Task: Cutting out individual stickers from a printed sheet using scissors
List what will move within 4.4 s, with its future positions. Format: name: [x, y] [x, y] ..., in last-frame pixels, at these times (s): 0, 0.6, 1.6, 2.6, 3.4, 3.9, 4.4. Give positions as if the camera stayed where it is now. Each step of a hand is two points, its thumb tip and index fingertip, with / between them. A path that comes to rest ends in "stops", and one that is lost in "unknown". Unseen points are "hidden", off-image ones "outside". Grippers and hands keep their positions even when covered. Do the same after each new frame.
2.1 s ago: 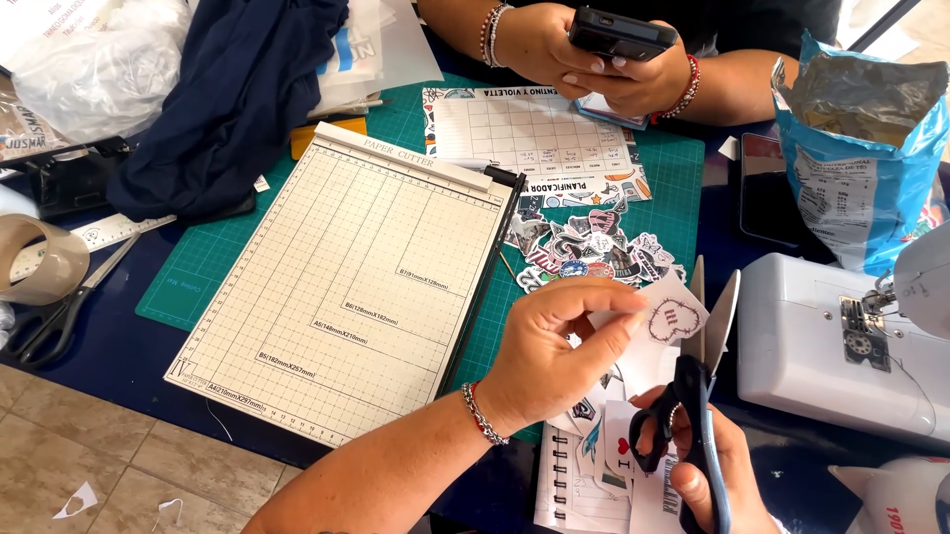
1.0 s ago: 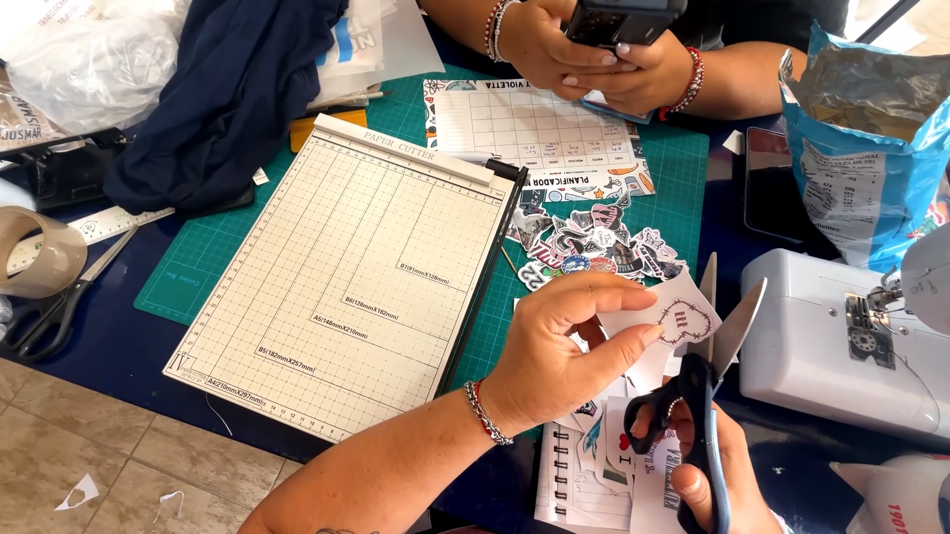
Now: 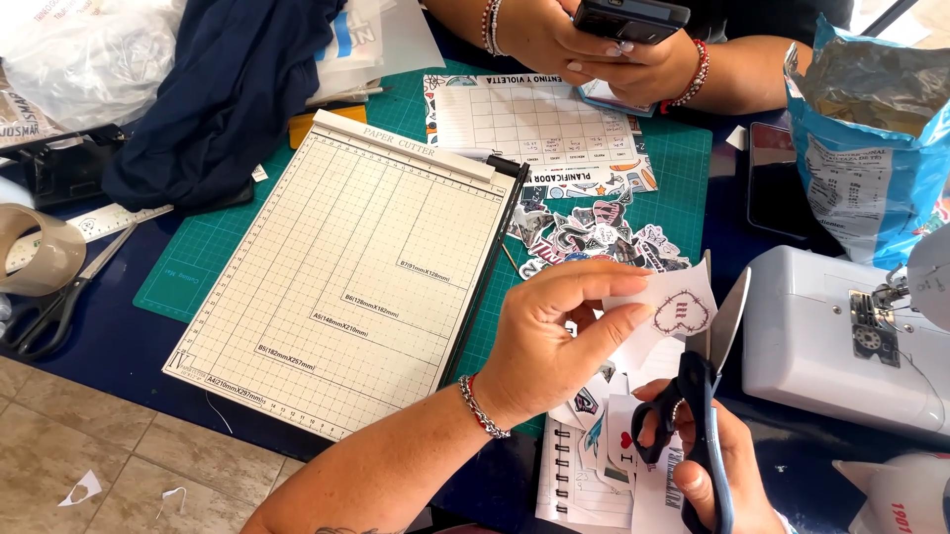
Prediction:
blue-handled scissors: [699, 377] [698, 376] [688, 381] [692, 378] [680, 380] [697, 375] [716, 369]
heart design sticker: [681, 311] [681, 312] [661, 306] [675, 320] [661, 313] [679, 315] [708, 316]
left hand: [641, 312]/[643, 291] [640, 307]/[641, 293] [614, 281]/[620, 270] [649, 324]/[654, 316] [631, 304]/[639, 278] [638, 311]/[648, 292] [657, 334]/[663, 320]
right hand: [690, 474]/[639, 397] [689, 472]/[649, 406] [679, 477]/[636, 419] [685, 476]/[633, 393] [679, 480]/[629, 414] [690, 474]/[640, 403] [698, 462]/[654, 392]

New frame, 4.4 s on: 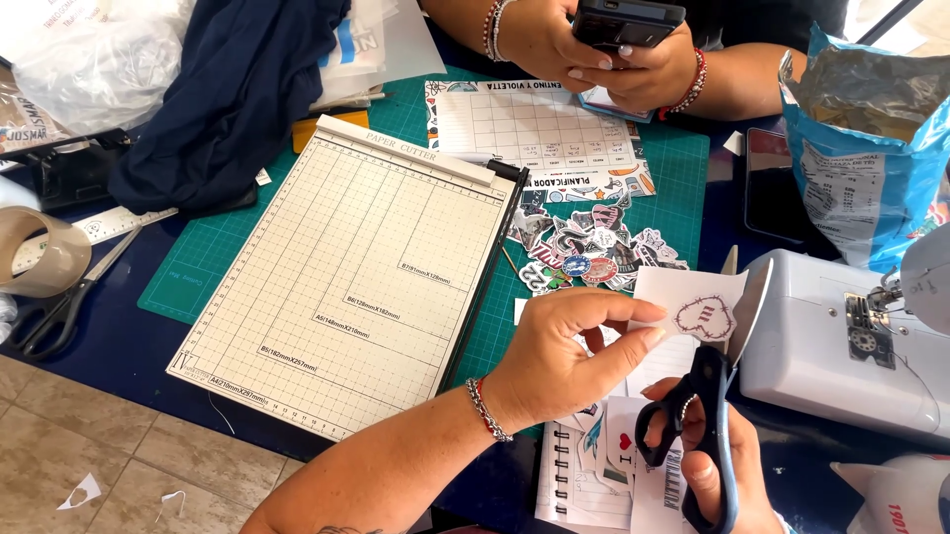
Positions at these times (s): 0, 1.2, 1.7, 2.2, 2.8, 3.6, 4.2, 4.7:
blue-handled scissors: [714, 371] [684, 380] [691, 379] [694, 377] [696, 378] [677, 380] stops
heart design sticker: [705, 317] [661, 330] [669, 330] [671, 328] [670, 322] [649, 310] [647, 305] [647, 322]
left hand: [654, 335]/[661, 321] [631, 305]/[640, 292] [633, 310]/[640, 295] [634, 312]/[640, 292] [625, 301]/[630, 296] [648, 326]/[618, 251] [642, 318]/[609, 250] [646, 333]/[623, 251]
right hand: [696, 461]/[653, 394] [680, 485]/[629, 396] [686, 480]/[636, 401] [683, 475]/[645, 410] [687, 477]/[640, 410] [672, 477]/[637, 428] [670, 478]/[629, 422] [675, 485]/[620, 414]

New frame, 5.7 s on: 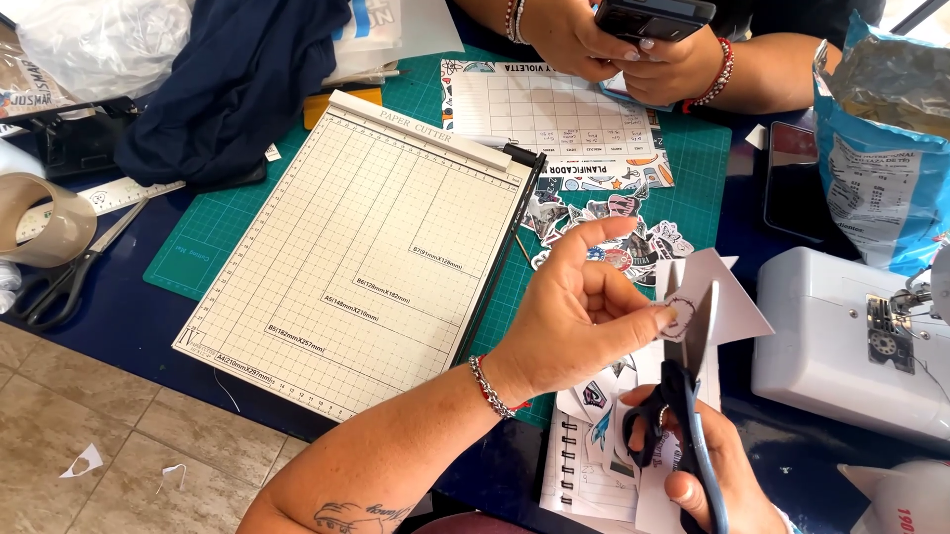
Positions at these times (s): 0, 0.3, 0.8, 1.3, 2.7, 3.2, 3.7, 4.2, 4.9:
heart design sticker: [678, 316] [679, 318] [684, 322] [681, 332] [664, 311] [669, 324] [670, 325] [676, 329] [692, 337]
white paper offcut: [733, 304] [738, 304] [735, 298] [706, 292] [722, 297] [727, 309] [726, 313] [734, 307] [722, 298]
left hand: [666, 319]/[640, 232] [670, 321]/[645, 240] [673, 328]/[651, 249] [669, 321]/[647, 242] [667, 313]/[636, 228] [674, 323]/[645, 238] [668, 316]/[638, 229] [671, 322]/[644, 237] [678, 336]/[662, 255]

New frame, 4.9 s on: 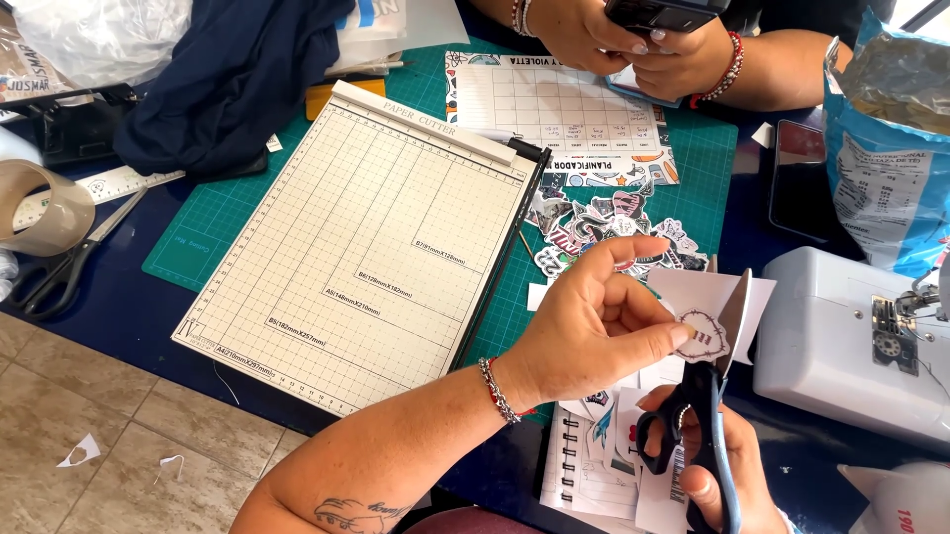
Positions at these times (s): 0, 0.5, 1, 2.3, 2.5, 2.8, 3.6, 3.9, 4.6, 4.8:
heart design sticker: [699, 337] [677, 320] [675, 316] [686, 331] [684, 324] [684, 324] [668, 329] [669, 328] [687, 335] [689, 335]
white paper offcut: [730, 298] [735, 299] [739, 297] [750, 315] [745, 313] [745, 313] [725, 319] [726, 322] [743, 319] [746, 319]
left hand: [685, 336]/[669, 253] [667, 309]/[646, 232] [680, 321]/[654, 236] [684, 337]/[664, 252] [680, 328]/[659, 243] [679, 324]/[660, 243] [676, 323]/[654, 243] [677, 325]/[655, 242] [681, 331]/[664, 248] [682, 330]/[666, 250]
right hand: [701, 481]/[647, 408] [690, 481]/[643, 422] [682, 478]/[638, 412] [700, 484]/[644, 405] [698, 482]/[644, 405] [695, 481]/[640, 404] [684, 480]/[636, 408] [679, 479]/[638, 408] [687, 479]/[644, 406] [688, 478]/[645, 406]

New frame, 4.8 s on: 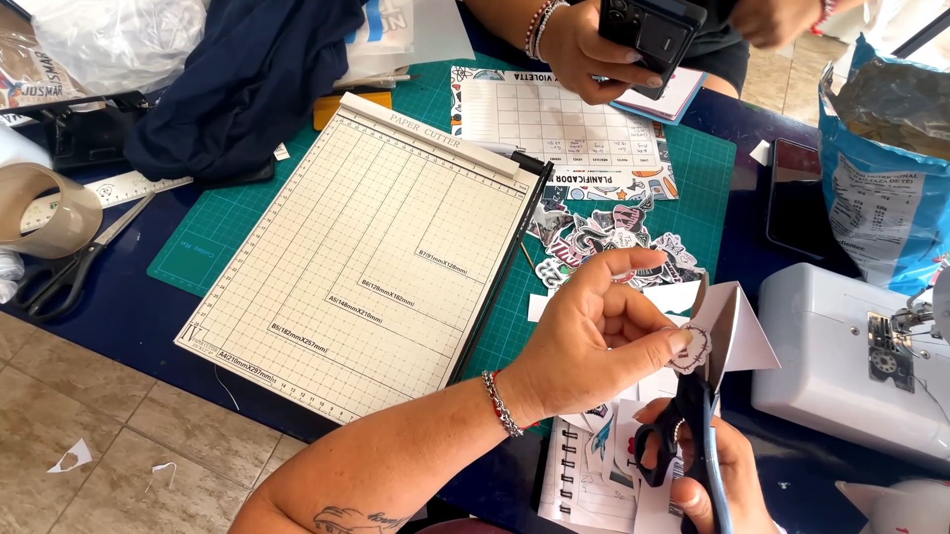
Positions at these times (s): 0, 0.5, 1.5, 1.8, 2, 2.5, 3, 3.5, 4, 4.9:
blue-handled scissors: [698, 396] [692, 397] [693, 397] [691, 397] [689, 397] [690, 395] [692, 394] [690, 394] [771, 421] [825, 390]
heart design sticker: [689, 349] [674, 334] [673, 337] [668, 332] [666, 331] [670, 331] [672, 329] [668, 326] [629, 261] hidden
white paper offcut: [745, 334] [728, 329] [726, 334] [721, 334] [717, 334] [721, 330] [721, 331] [717, 332] [652, 359] [557, 397]
left hand: [682, 343]/[666, 264] [670, 328]/[646, 247] [672, 334]/[645, 235] [674, 331]/[641, 229] [672, 330]/[636, 227] [671, 329]/[643, 230] [670, 323]/[638, 223] [666, 317]/[636, 222] [620, 253]/[621, 238] [546, 412]/[564, 366]
right hand: [688, 491]/[644, 419] [683, 497]/[651, 442] [704, 499]/[647, 429] [701, 500]/[649, 434] [698, 499]/[649, 434] [691, 496]/[646, 433] [688, 495]/[650, 433] [686, 489]/[650, 438] [730, 451]/[695, 452] [781, 461]/[740, 418]

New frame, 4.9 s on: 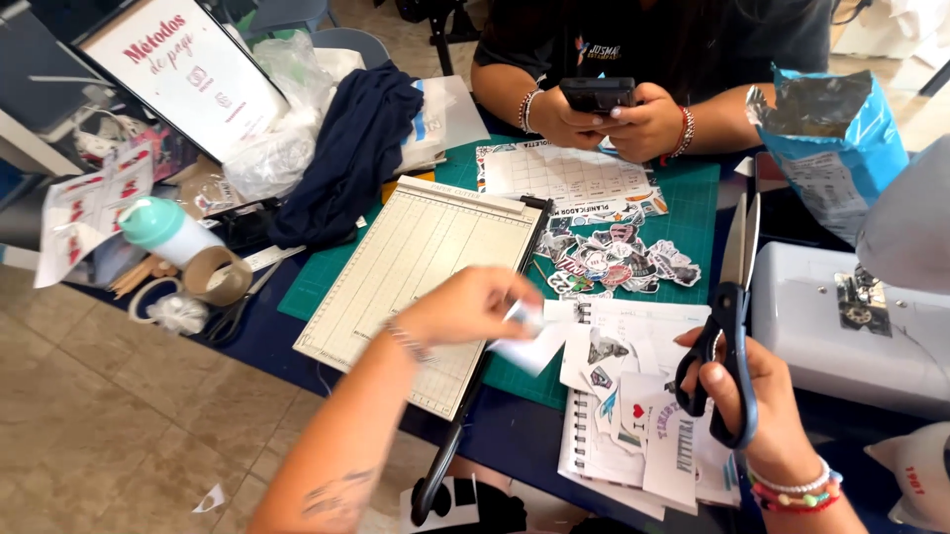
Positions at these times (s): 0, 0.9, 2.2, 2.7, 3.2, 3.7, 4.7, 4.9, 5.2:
blue-handled scissors: [730, 309] [732, 302] [653, 335] stops
paper with gray figure sticker: [607, 349] [608, 344] [644, 270] [656, 280] [656, 284] [654, 287] [665, 305] stops
left hand: [525, 347]/[539, 318] [589, 328]/[589, 324] [584, 266]/[580, 223] [597, 278]/[588, 231] [599, 280]/[590, 233] [599, 279]/[588, 233] [603, 289]/[600, 242] stops
right hand: [701, 363]/[682, 347] [692, 359]/[685, 343] [638, 392]/[631, 346] [634, 394]/[633, 347] [633, 395]/[632, 346] [632, 389]/[628, 356] [639, 391]/[629, 361] stops

